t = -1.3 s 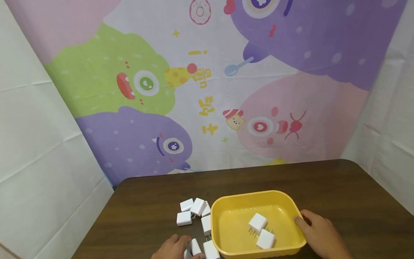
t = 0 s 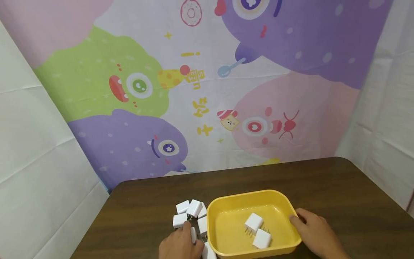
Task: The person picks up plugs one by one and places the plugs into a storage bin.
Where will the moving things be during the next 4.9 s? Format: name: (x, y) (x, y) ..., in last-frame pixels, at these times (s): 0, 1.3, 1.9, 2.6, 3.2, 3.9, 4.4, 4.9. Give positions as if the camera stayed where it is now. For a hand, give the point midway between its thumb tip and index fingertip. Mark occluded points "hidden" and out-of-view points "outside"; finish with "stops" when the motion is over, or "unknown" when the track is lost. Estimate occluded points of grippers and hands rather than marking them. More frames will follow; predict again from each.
white plug: (193, 235) (187, 221) (193, 218) (207, 219) (216, 218) (228, 218) (231, 217) (235, 218)
left hand: (193, 231) (187, 211) (192, 209) (205, 210) (213, 211) (226, 210) (230, 210) (234, 211)

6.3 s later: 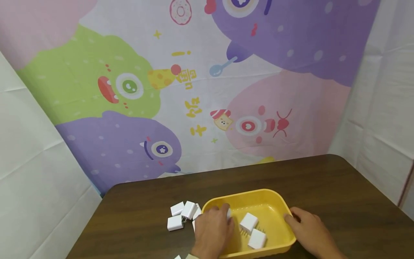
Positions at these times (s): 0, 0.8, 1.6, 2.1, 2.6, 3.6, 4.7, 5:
white plug: (229, 214) (231, 217) (233, 225) stops
left hand: (226, 210) (226, 215) (217, 213) (209, 214) (203, 218) (194, 230) unknown

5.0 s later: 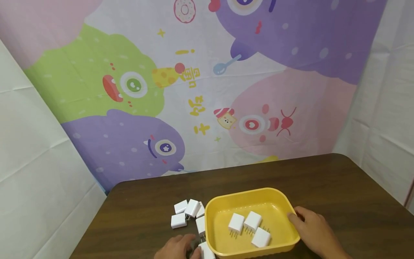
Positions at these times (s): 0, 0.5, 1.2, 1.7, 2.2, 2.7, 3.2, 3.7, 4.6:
white plug: (206, 251) (206, 251) (202, 247) (195, 243) (194, 239) (194, 235) (193, 230) (198, 227) (225, 224)
left hand: (198, 236) (202, 247) (201, 244) (194, 241) (197, 232) (199, 228) (195, 223) (199, 221) (224, 219)

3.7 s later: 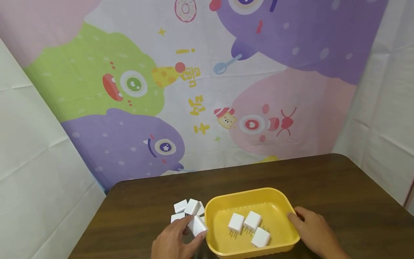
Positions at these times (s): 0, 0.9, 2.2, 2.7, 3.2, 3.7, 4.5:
white plug: (197, 227) (224, 224) (231, 217) (226, 220) stops
left hand: (199, 220) (224, 219) (229, 211) (224, 211) (216, 212) (204, 220) (185, 239)

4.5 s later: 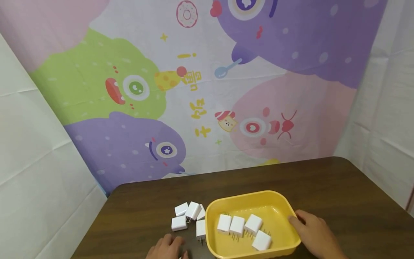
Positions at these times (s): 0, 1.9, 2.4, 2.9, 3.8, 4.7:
white plug: hidden outside (183, 257) (183, 255) (189, 244) (204, 232)
left hand: (186, 242) (189, 255) unknown

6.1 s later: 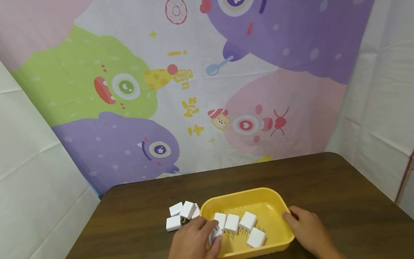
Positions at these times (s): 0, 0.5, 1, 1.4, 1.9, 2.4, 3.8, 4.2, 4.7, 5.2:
white plug: (215, 234) (222, 237) (230, 246) stops
left hand: (216, 225) (222, 230) (221, 229) (209, 218) (201, 218) (194, 215) (186, 211) (186, 211) (185, 207) (186, 206)

